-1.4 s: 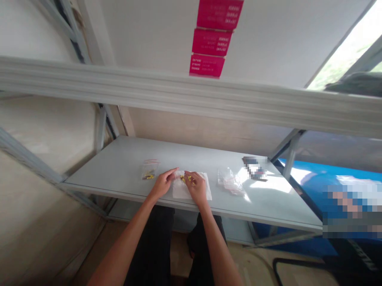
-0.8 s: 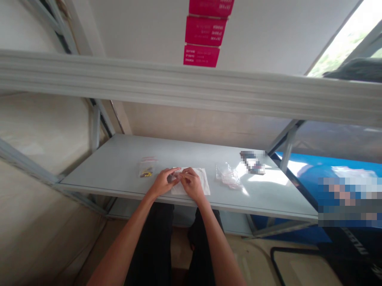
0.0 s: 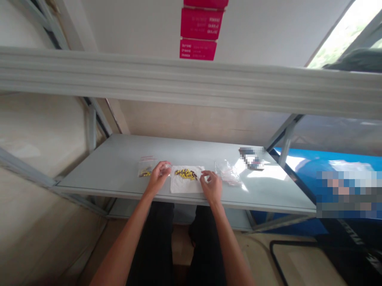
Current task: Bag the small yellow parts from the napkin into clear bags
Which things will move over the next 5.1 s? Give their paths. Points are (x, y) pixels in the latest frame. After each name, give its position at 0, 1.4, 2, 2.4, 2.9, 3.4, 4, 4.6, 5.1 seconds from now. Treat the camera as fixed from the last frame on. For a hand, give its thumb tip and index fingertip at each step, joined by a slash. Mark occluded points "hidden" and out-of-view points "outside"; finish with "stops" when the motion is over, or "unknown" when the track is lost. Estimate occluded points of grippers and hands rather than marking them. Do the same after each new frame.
small clear zip bag: (165, 171) (171, 175) (172, 177) (171, 176) (173, 176) (171, 176) (172, 177) (169, 175) (174, 177)
left hand: (170, 168)/(170, 165) (177, 176)/(176, 168) (179, 178)/(178, 171) (174, 171)/(177, 173) (177, 175)/(178, 169) (176, 172)/(177, 170) (179, 176)/(178, 169) (175, 172)/(173, 168) (176, 174)/(176, 168)
right hand: (203, 176)/(201, 175) (194, 179)/(192, 178) (177, 174)/(174, 176) (196, 176)/(194, 176) (182, 173)/(179, 174) (189, 176)/(186, 175) (180, 175)/(177, 175) (185, 175)/(181, 175) (179, 176)/(177, 178)

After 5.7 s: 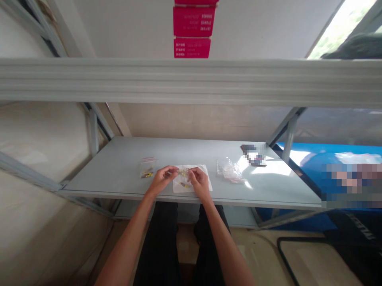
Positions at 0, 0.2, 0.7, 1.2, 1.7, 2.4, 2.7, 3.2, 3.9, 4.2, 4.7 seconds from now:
small clear zip bag: (183, 178) (185, 182) (180, 184) (179, 187) (181, 188) (182, 190) (181, 187) (180, 187) (176, 190) (180, 189) (180, 189)
left hand: (178, 174)/(178, 173) (180, 178)/(178, 180) (177, 177)/(176, 179) (179, 175)/(180, 177) (181, 178)/(180, 178) (180, 179)/(180, 180) (179, 177)/(178, 179) (179, 176)/(177, 179) (181, 179)/(180, 181) (179, 178)/(178, 179) (179, 178)/(176, 181)
right hand: (190, 170)/(189, 174) (193, 171)/(191, 173) (188, 175)/(183, 174) (182, 177)/(182, 182) (182, 177)/(181, 181) (182, 178)/(181, 182) (183, 177)/(183, 179) (183, 177)/(182, 180) (182, 179)/(182, 185) stops

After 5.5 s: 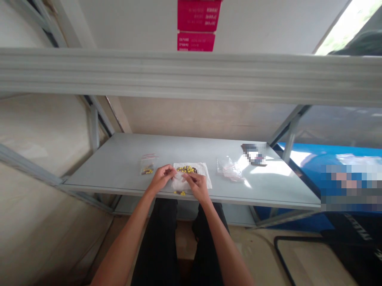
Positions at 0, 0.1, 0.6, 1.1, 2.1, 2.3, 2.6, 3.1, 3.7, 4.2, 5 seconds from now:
small clear zip bag: (180, 184) (180, 182) (146, 166) (149, 163) (146, 166) stops
small clear zip bag: hidden hidden hidden hidden (214, 164) (184, 172) (171, 173) (172, 174) (175, 177) (167, 171) (170, 174)
left hand: (178, 171)/(174, 175) (175, 170)/(173, 174) (140, 153)/(140, 157) (160, 169)/(159, 161) (170, 170)/(169, 160) (185, 169)/(182, 163) (173, 168)/(174, 166) (176, 172)/(177, 167) (178, 174)/(178, 169) (171, 168)/(171, 164) (174, 170)/(174, 166)
right hand: (185, 174)/(182, 182) (187, 172)/(183, 181) (191, 170)/(187, 181) (212, 167)/(210, 164) (213, 162)/(207, 160) (191, 166)/(187, 164) (193, 170)/(189, 170) (191, 170)/(189, 170) (180, 174)/(177, 174) (183, 174)/(179, 171) (181, 173)/(179, 171)

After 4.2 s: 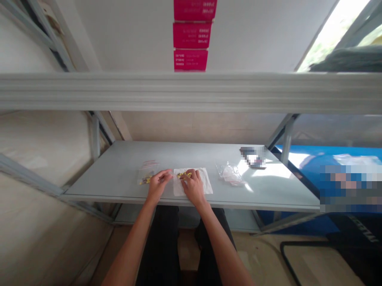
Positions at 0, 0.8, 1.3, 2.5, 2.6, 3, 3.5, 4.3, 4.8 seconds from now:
small clear zip bag: (168, 178) (171, 180) (167, 179) (169, 179) (171, 180) (177, 183) (168, 179) (173, 182) (177, 184)
left hand: (171, 174)/(171, 170) (174, 177)/(174, 173) (170, 174)/(170, 169) (173, 176)/(173, 172) (175, 177)/(175, 173) (177, 179)/(177, 176) (172, 174)/(173, 174) (177, 179)/(177, 175) (179, 180)/(180, 178)

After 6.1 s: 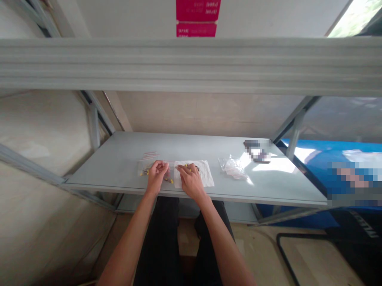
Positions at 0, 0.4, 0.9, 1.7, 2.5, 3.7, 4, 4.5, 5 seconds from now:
small clear zip bag: (168, 174) (168, 175) (169, 174) (173, 177) (182, 183) stops
left hand: (168, 163)/(165, 166) (169, 164)/(167, 167) (169, 164)/(168, 169) (174, 168)/(176, 168) (178, 171)/(177, 174) stops
right hand: (184, 175)/(175, 168) (183, 175)/(177, 168) (182, 174)/(178, 174) (181, 172)/(179, 174) (182, 173)/(181, 173) (181, 174)/(180, 177) stops

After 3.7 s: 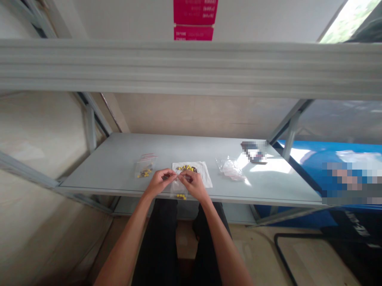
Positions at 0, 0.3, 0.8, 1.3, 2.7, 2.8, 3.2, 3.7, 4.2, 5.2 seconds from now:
small clear zip bag: (178, 187) (179, 188) (178, 184) (177, 186) (177, 186) (178, 186) (179, 186) (170, 182) (146, 166) (145, 163)
left hand: (177, 176)/(176, 178) (178, 176)/(176, 179) (176, 174)/(175, 175) (176, 175)/(175, 177) (176, 175)/(175, 178) (176, 176)/(176, 179) (176, 175)/(175, 177) (164, 167)/(167, 170) (154, 167)/(154, 158) (152, 165)/(150, 155)
right hand: (178, 176)/(178, 179) (179, 176)/(178, 180) (181, 174)/(180, 177) (179, 175)/(179, 178) (179, 175)/(179, 180) (179, 175)/(178, 178) (179, 176)/(179, 180) (181, 172)/(178, 181) (184, 170)/(181, 179) (230, 166)/(231, 161)

